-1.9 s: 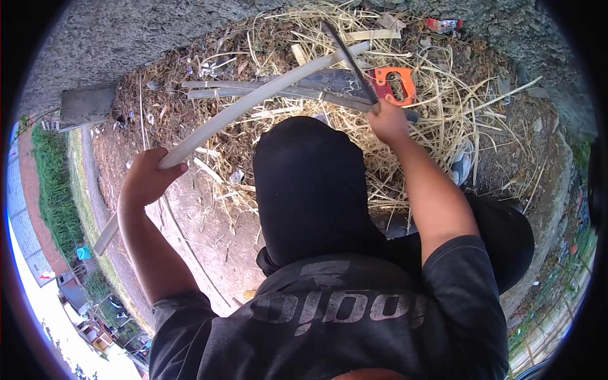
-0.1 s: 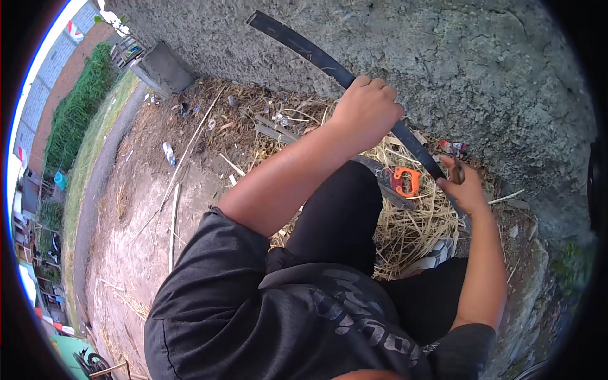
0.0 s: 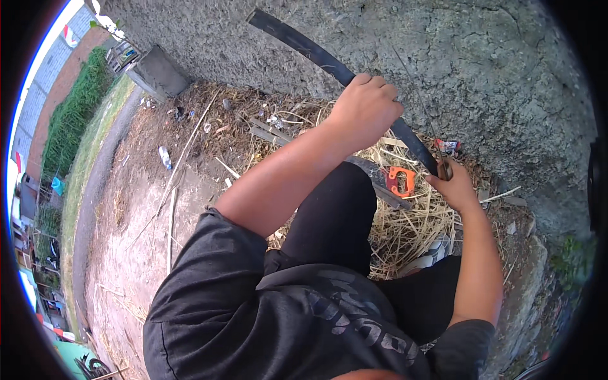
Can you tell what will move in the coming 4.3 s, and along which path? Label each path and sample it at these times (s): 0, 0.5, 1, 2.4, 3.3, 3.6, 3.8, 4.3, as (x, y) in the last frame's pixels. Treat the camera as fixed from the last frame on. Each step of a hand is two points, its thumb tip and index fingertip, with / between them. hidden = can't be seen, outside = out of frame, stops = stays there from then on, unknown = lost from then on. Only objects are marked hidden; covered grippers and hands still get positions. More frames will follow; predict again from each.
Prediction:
long bamboo strip, dark on one side: (385, 112) (421, 101) (453, 115) (303, 140) (314, 139) (314, 142) (309, 147) (296, 146)
machete with wooden handle: (432, 128) (449, 96) (490, 93) (483, 157) (405, 169) (363, 155) (370, 158) (359, 157)
left hand: (383, 117)/(389, 111) (409, 172)/(400, 133) (449, 178)/(447, 156) (277, 138)/(268, 137) (273, 135)/(261, 133) (274, 139)/(260, 140) (271, 147)/(258, 148) (248, 145)/(237, 144)
right hand: (428, 178)/(439, 163) (436, 145)/(444, 147) (451, 117)/(462, 126) (483, 168)/(483, 184) (399, 194)/(403, 197) (372, 189)/(376, 192) (379, 192)/(384, 193) (376, 191)/(380, 190)

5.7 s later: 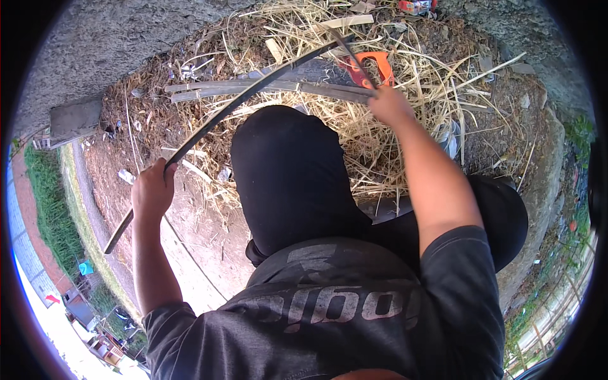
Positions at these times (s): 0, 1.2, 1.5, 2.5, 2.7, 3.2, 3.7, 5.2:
long bamboo strip, dark on one side: (215, 120) (215, 116) (225, 114) (228, 122) (225, 118) (221, 128) (222, 129) (232, 139)
machete with wooden handle: (355, 60) (357, 59) (298, 76) (363, 41) (359, 42) (339, 59) (327, 73) (323, 59)
left hand: (173, 162)/(163, 171) (172, 160)/(163, 167) (180, 160)/(172, 165) (183, 175)/(177, 184) (175, 187)/(174, 202) (179, 191)/(174, 200) (181, 189)/(176, 194) (201, 203)/(192, 205)
right hand: (364, 96)/(367, 95) (372, 93)/(376, 91) (329, 109)/(339, 101) (368, 81)/(378, 81) (358, 73)/(372, 84) (353, 92)/(368, 98) (343, 98)/(349, 96) (347, 98)/(357, 96)

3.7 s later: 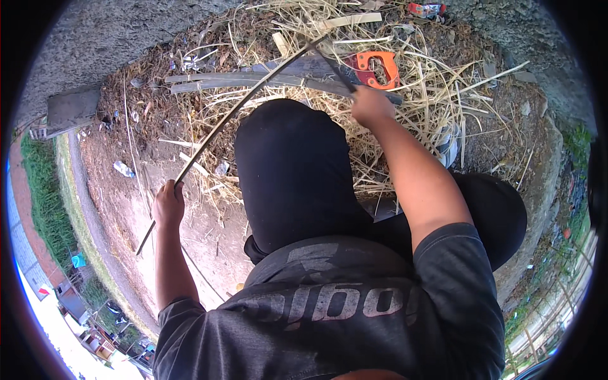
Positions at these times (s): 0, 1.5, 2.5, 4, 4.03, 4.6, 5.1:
long bamboo strip, dark on one side: (224, 121) (234, 131) (229, 124) (233, 126) (233, 127) (231, 128) (227, 130)
machete with wooden handle: (335, 69) (332, 55) (319, 61) (340, 59) (341, 59) (292, 67) (301, 61)
left hand: (179, 181)/(174, 186) (200, 195)/(189, 197) (184, 171)/(186, 193) (191, 171)/(195, 194) (191, 172)/(195, 194) (190, 170)/(194, 194) (187, 169)/(191, 195)
right hand: (350, 96)/(356, 94) (354, 95)/(363, 95) (344, 98)/(352, 97) (349, 89)/(359, 99) (351, 92)/(361, 100) (329, 104)/(331, 102) (327, 105)/(330, 101)

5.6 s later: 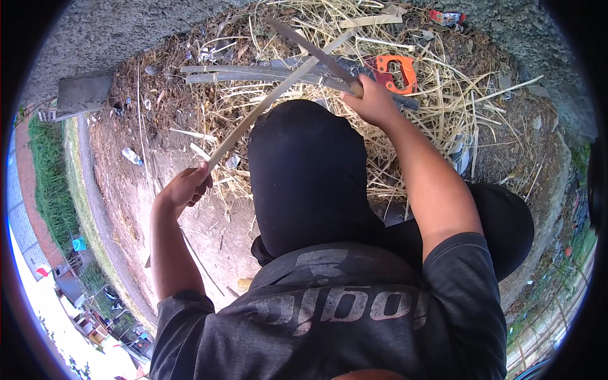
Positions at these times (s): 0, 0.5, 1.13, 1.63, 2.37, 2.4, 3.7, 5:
long bamboo strip, dark on one side: (247, 123) (251, 119) (252, 132) (250, 141) (251, 117) (250, 119) (247, 132) (247, 145)
machete with wooden handle: (316, 53) (346, 64) (304, 87) (323, 83) (352, 84) (348, 82) (345, 64) (334, 84)
left hand: (206, 159)/(203, 185) (207, 159)/(206, 184) (215, 165)/(219, 191) (219, 169)/(225, 193) (198, 173)/(194, 196) (195, 175)/(192, 198) (197, 187)/(195, 210) (207, 193)/(207, 212)
right hand: (346, 95)/(356, 89) (362, 101)/(368, 100) (347, 117)/(351, 115) (344, 126)/(353, 125) (362, 100)/(368, 102) (357, 103)/(363, 103) (367, 105)/(373, 102) (361, 118)/(369, 118)

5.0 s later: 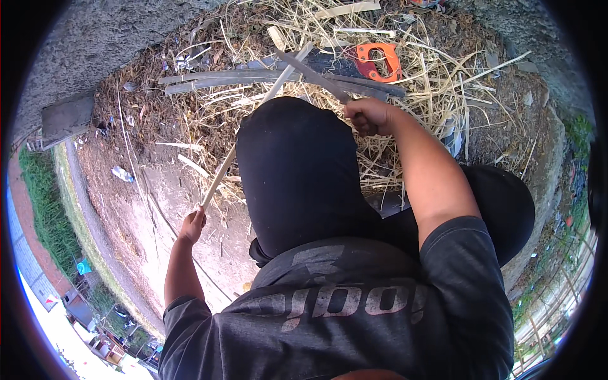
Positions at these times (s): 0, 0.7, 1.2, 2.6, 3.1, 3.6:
long bamboo strip, dark on one side: (235, 149) (237, 154) (237, 137) (260, 57) (291, 57) hidden
machete with wooden handle: (316, 78) (328, 83) (379, 59) (557, 51) (524, 31) outside
left hand: (200, 203)/(202, 222) (206, 204)/(210, 225) (195, 198)/(192, 207) (263, 58)/(268, 47) (286, 42)/(282, 33) outside
right hand: (348, 111)/(356, 110) (349, 111)/(355, 110) (368, 67)/(376, 63) (540, 75)/(539, 76) (513, 54)/(516, 51) (409, 21)/outside

